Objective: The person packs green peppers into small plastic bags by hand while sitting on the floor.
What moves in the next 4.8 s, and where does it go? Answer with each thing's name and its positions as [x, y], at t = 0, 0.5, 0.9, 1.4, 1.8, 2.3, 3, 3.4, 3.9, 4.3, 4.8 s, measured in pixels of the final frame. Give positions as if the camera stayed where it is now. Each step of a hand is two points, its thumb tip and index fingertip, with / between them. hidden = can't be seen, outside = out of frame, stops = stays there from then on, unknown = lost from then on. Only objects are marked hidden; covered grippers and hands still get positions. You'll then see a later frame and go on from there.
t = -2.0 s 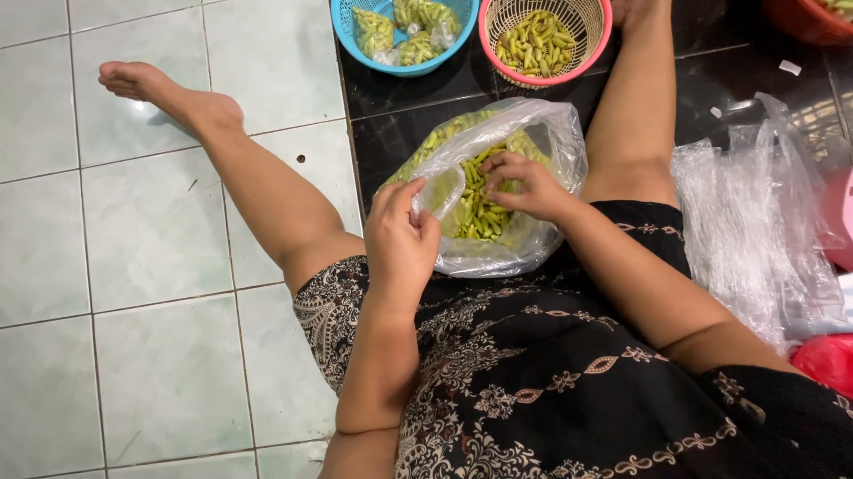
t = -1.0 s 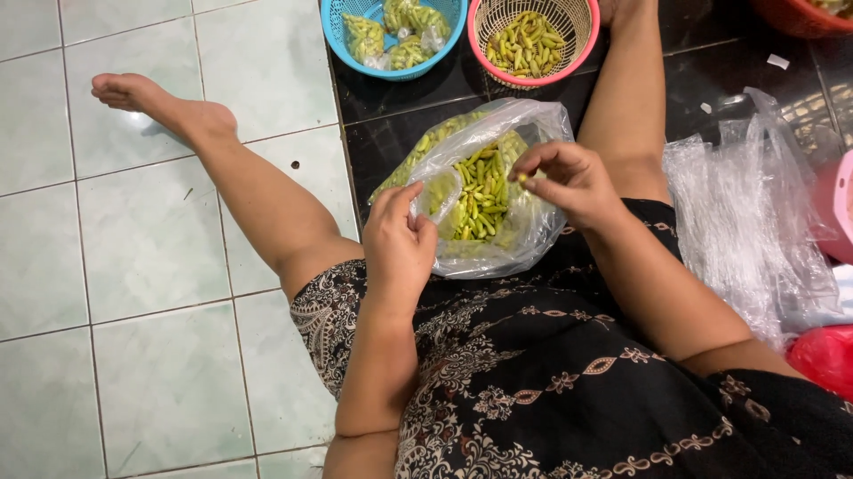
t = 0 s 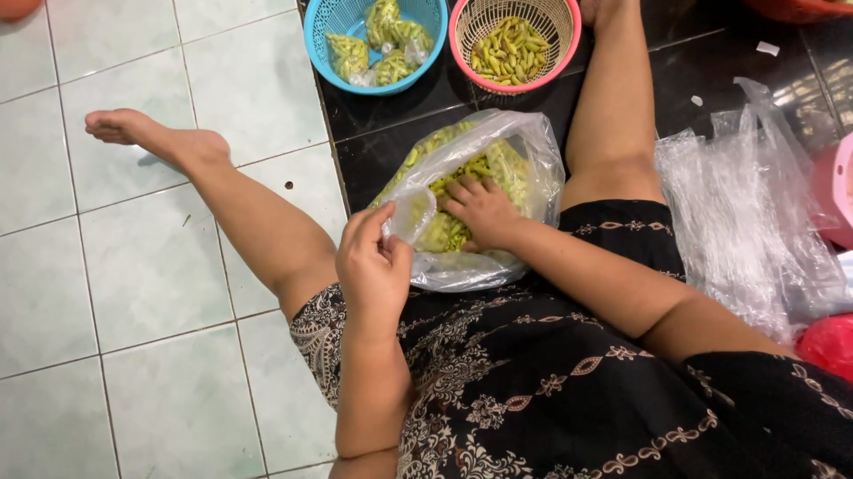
small clear plastic bag: [412, 216] [400, 222] [406, 223] [410, 223] [409, 223] [407, 218] [415, 220] [418, 220] [465, 211] [470, 211] [462, 208]
handful of green peppers: hidden hidden hidden hidden hidden [488, 182] [493, 193] [493, 209] [506, 157] [494, 159] [472, 166]
left hand: [390, 240]/[393, 208] [378, 246]/[379, 215] [382, 245]/[384, 213] [387, 246]/[388, 214] [388, 246]/[389, 213] [386, 246]/[388, 214] [393, 244]/[398, 212] [397, 245]/[402, 213] [453, 234]/[450, 200] [461, 226]/[454, 192] [454, 226]/[446, 192]
right hand: [467, 249]/[443, 196] [484, 253]/[444, 206] [484, 247]/[443, 214] [476, 239]/[447, 224] [477, 238]/[450, 224] [477, 193]/[475, 168] [498, 162]/[478, 164] [503, 173]/[483, 177] [533, 119]/[512, 110] [513, 139]/[505, 120] [519, 179]/[490, 172]

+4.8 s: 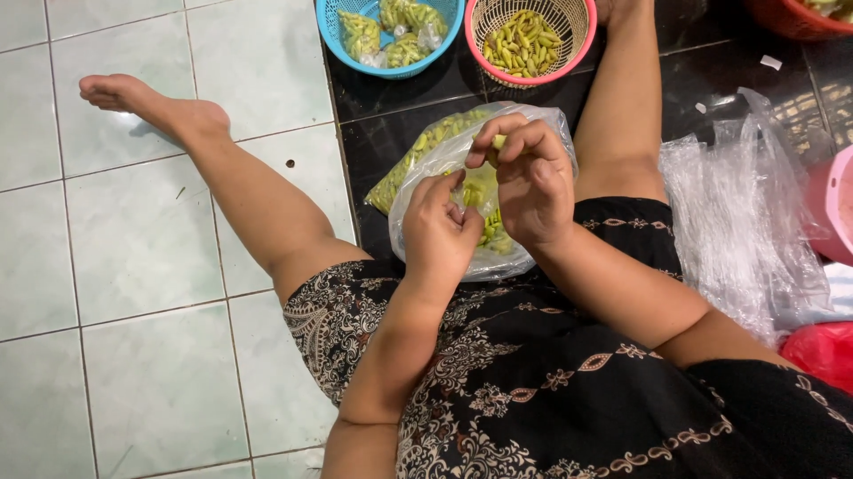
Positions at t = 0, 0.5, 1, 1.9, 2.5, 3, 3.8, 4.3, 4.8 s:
small clear plastic bag: [476, 194] [468, 192] [452, 195] [428, 197] [428, 190] [429, 191] [434, 204] stops
yellowish green pepper: hidden hidden hidden hidden [501, 169] [518, 164] [551, 52] [544, 81] [525, 97]
pale yellow pepper: hidden hidden [452, 190] [421, 205] [421, 200] [422, 200] [430, 212] stops
left hand: [467, 212]/[460, 176] [459, 211]/[455, 179] [443, 209]/[442, 178] [407, 220]/[405, 182] [406, 215]/[405, 177] [407, 215]/[407, 177] [414, 228]/[415, 189] stops
right hand: [543, 165]/[510, 157] [587, 188]/[492, 180] [598, 150]/[467, 150] [477, 170]/[483, 170] [513, 174]/[491, 156] [532, 165]/[513, 147] [566, 58]/[570, 52] [567, 77]/[556, 82] [549, 95]/[550, 100]

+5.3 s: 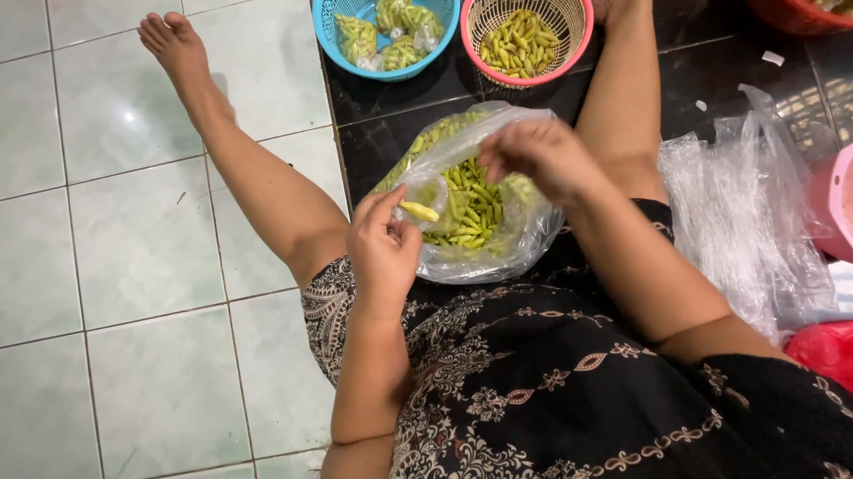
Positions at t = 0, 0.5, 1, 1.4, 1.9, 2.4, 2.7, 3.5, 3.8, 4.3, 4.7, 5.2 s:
small clear plastic bag: [425, 200] [389, 205] [393, 208] [399, 213] [396, 212] [414, 210] [423, 206] [466, 198] [471, 199] [472, 200] [470, 201] [462, 201]
handful of green peppers: hidden hidden hidden hidden hidden [498, 177] [492, 184] [501, 150] [493, 158] [496, 167] [482, 173] hidden
pale yellow pepper: [420, 210] [385, 217] [390, 219] [397, 222] [395, 222] [412, 219] [421, 215] hidden hidden hidden hidden hidden
left hand: [403, 227]/[404, 189] [366, 234]/[368, 195] [369, 233]/[371, 195] [378, 235]/[381, 199] [375, 236]/[377, 200] [389, 231]/[393, 196] [398, 228]/[404, 192] [451, 213]/[456, 176] [458, 217]/[460, 181] [461, 217]/[459, 185] [459, 215]/[456, 184] [441, 204]/[445, 178]
right hand: [508, 139]/[493, 135] [463, 247]/[440, 195] [465, 222]/[451, 208] [475, 235]/[453, 210] [474, 210]/[463, 203] [494, 164]/[485, 158] [511, 143]/[478, 153] [535, 107]/[500, 112] [523, 130]/[503, 127] [519, 157]/[503, 162] [537, 168]/[505, 169] [475, 185]/[471, 165]

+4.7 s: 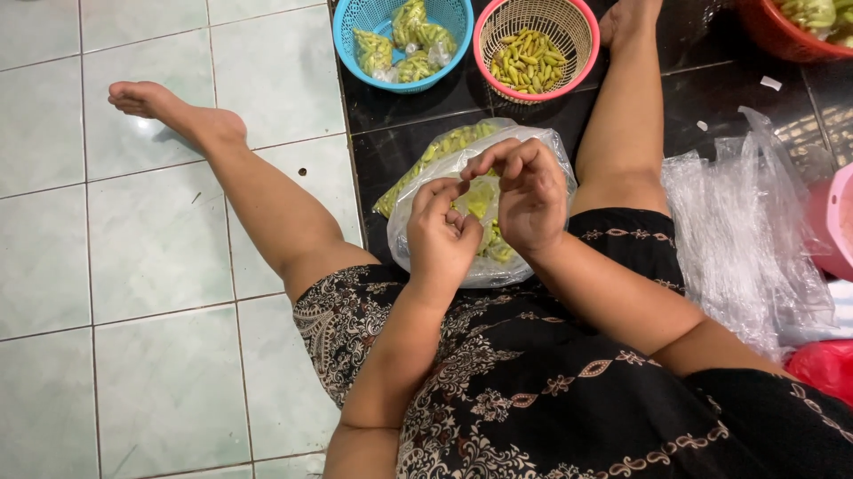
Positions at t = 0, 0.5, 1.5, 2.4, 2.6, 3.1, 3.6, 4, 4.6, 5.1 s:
small clear plastic bag: [477, 204] [470, 203] [478, 222] [471, 242] [477, 246] [486, 226] [480, 242] [491, 244] [503, 269] [518, 286]
left hand: [466, 218]/[464, 187] [449, 206]/[454, 180] [450, 205]/[454, 196] [445, 201]/[439, 206] [456, 209]/[449, 210] [475, 251]/[460, 247] [466, 241]/[453, 246] [469, 232]/[455, 223] [520, 288]/[496, 234] [524, 276]/[541, 270]
right hand: [545, 171]/[513, 173] [482, 188]/[479, 169] [509, 182]/[505, 169] [496, 251]/[501, 242] [489, 225]/[485, 196] [496, 188]/[493, 173] [482, 274]/[454, 199] [484, 206]/[478, 217] [481, 274]/[477, 284] [586, 170]/[557, 175]

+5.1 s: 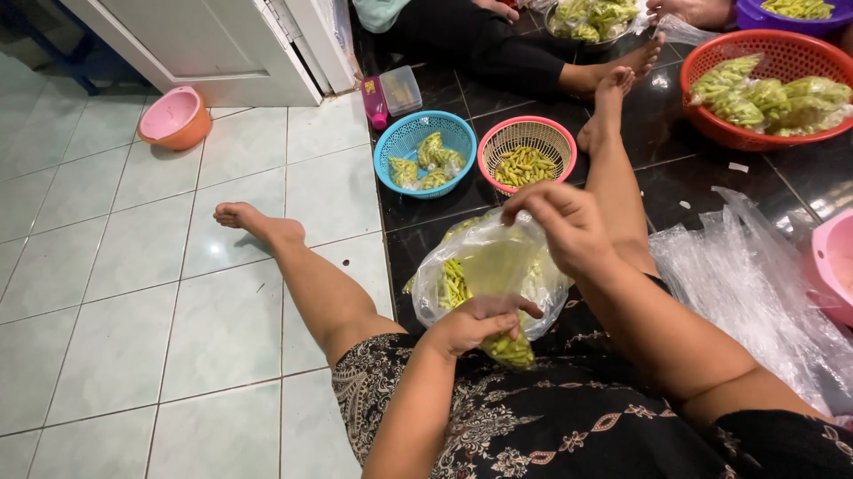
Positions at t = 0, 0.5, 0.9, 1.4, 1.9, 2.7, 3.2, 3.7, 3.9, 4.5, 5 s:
small clear plastic bag: [504, 313] [482, 322] [466, 295] [476, 283] [466, 201] [470, 287] [472, 309] [487, 319] [484, 309] [465, 304] [490, 306]
left hand: [517, 316]/[533, 312] [442, 272]/[437, 269] [478, 294]/[467, 287] [485, 264]/[477, 267] [461, 172]/[454, 172] [471, 252]/[462, 250] [477, 304]/[465, 299] [479, 313]/[471, 303] [469, 293]/[462, 289] [446, 278]/[452, 278] [469, 292]/[479, 287]
right hand: [528, 201]/[511, 208] [496, 278]/[473, 270] [498, 265]/[515, 259] [550, 189]/[544, 183] [431, 224]/[419, 231] [478, 240]/[485, 238] [536, 263]/[492, 242] [490, 293]/[484, 284] [489, 290]/[482, 278] [466, 285]/[465, 282] [478, 294]/[480, 299]

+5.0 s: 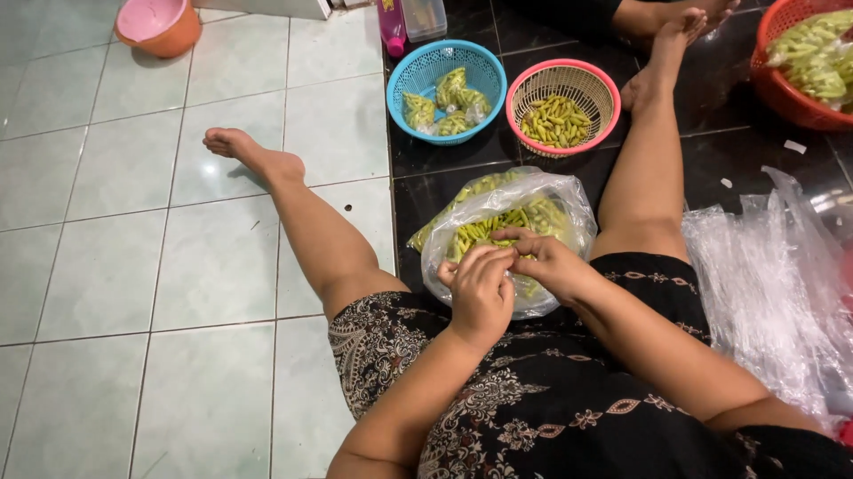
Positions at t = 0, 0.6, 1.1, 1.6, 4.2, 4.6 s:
small clear plastic bag: [517, 281] [511, 289] [513, 283] [527, 158] [464, 77] [464, 77]
left hand: [498, 265]/[511, 261] [511, 278]/[510, 274] [516, 271]/[517, 268] [339, 262]/[322, 244] [365, 256]/[360, 249] [419, 257]/[405, 240]
right hand: [504, 266]/[505, 270] [513, 277]/[516, 276] [517, 272]/[523, 273] [552, 113]/[551, 108] [759, 218]/[755, 201] [778, 248]/[779, 240]

